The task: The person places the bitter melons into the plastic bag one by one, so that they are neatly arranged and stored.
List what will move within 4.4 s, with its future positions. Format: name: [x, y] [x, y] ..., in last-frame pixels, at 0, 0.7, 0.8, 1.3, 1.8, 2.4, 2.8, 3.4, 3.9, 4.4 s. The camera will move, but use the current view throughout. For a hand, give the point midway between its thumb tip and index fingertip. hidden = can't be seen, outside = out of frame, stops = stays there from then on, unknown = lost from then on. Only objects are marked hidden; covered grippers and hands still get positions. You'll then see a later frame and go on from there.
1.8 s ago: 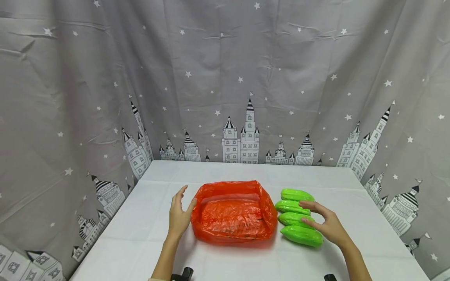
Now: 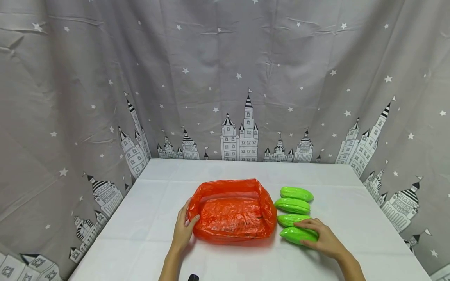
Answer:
green bitter melon: [300, 236] [300, 238] [300, 238] [301, 235] [296, 217] [270, 202] [249, 198] [227, 197] [217, 204] [211, 209]
right hand: [288, 232] [291, 236] [291, 236] [290, 233] [289, 214] [263, 198] [242, 193] [221, 190] [210, 197] [204, 202]

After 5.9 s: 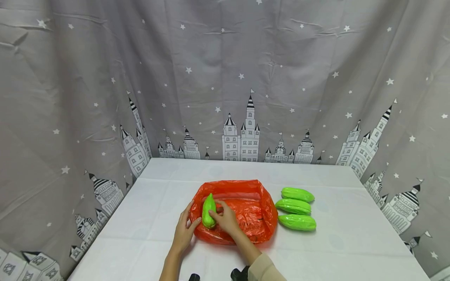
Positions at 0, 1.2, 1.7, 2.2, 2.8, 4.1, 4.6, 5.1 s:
green bitter melon: [297, 222] [297, 222] [297, 222] [297, 222] [295, 224] [295, 220] [283, 213] [267, 201]
right hand: [203, 205] [244, 202] [268, 206] [279, 215] [282, 224] [282, 219] [270, 210] [257, 196]

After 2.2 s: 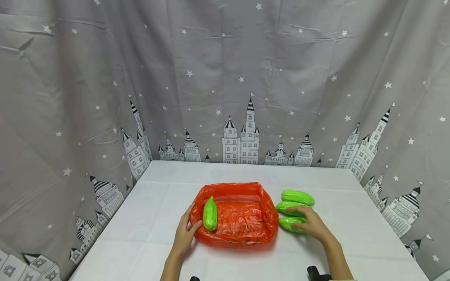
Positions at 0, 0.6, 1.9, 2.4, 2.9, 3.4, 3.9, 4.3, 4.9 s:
green bitter melon: [295, 225] [296, 226] [296, 222] [284, 215] [267, 203] [244, 199] [230, 204] [225, 209] [225, 213]
right hand: [280, 217] [282, 226] [282, 221] [271, 212] [257, 198] [236, 193] [220, 197] [214, 198] [214, 201]

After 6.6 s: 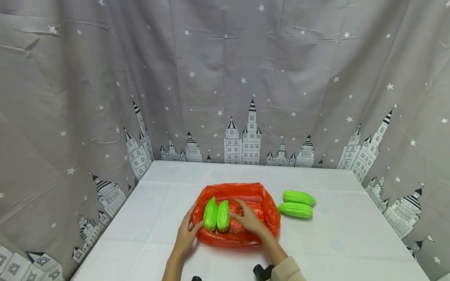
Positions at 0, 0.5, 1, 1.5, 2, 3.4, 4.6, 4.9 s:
green bitter melon: [295, 210] [295, 210] [295, 210] [294, 207] [294, 208] [287, 203] [255, 200] [247, 203]
right hand: [222, 205] [262, 196] [283, 199] [284, 207] [287, 208] [282, 201] [249, 197] [240, 199]

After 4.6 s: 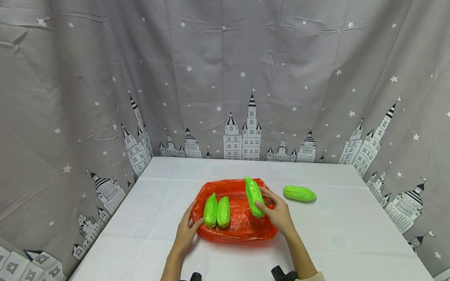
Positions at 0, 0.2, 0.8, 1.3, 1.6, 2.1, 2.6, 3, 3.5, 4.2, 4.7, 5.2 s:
green bitter melon: [255, 197] [246, 200] [238, 205] [237, 209] stops
right hand: [248, 194] [240, 196] [231, 200] [229, 202] [229, 203] [229, 204] [227, 205] [227, 206] [228, 206] [229, 206] [236, 199] [264, 183]

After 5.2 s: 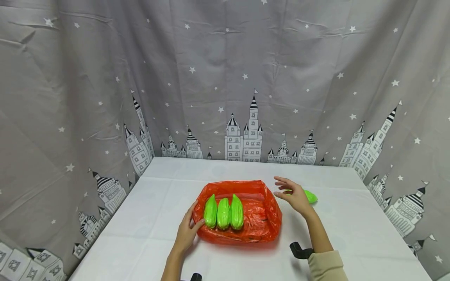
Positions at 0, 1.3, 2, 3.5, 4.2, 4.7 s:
green bitter melon: [304, 196] [299, 195] [299, 197] [263, 200] [254, 206] [251, 211]
right hand: [266, 185] [289, 194] [288, 196] [255, 195] [244, 201] [240, 205]

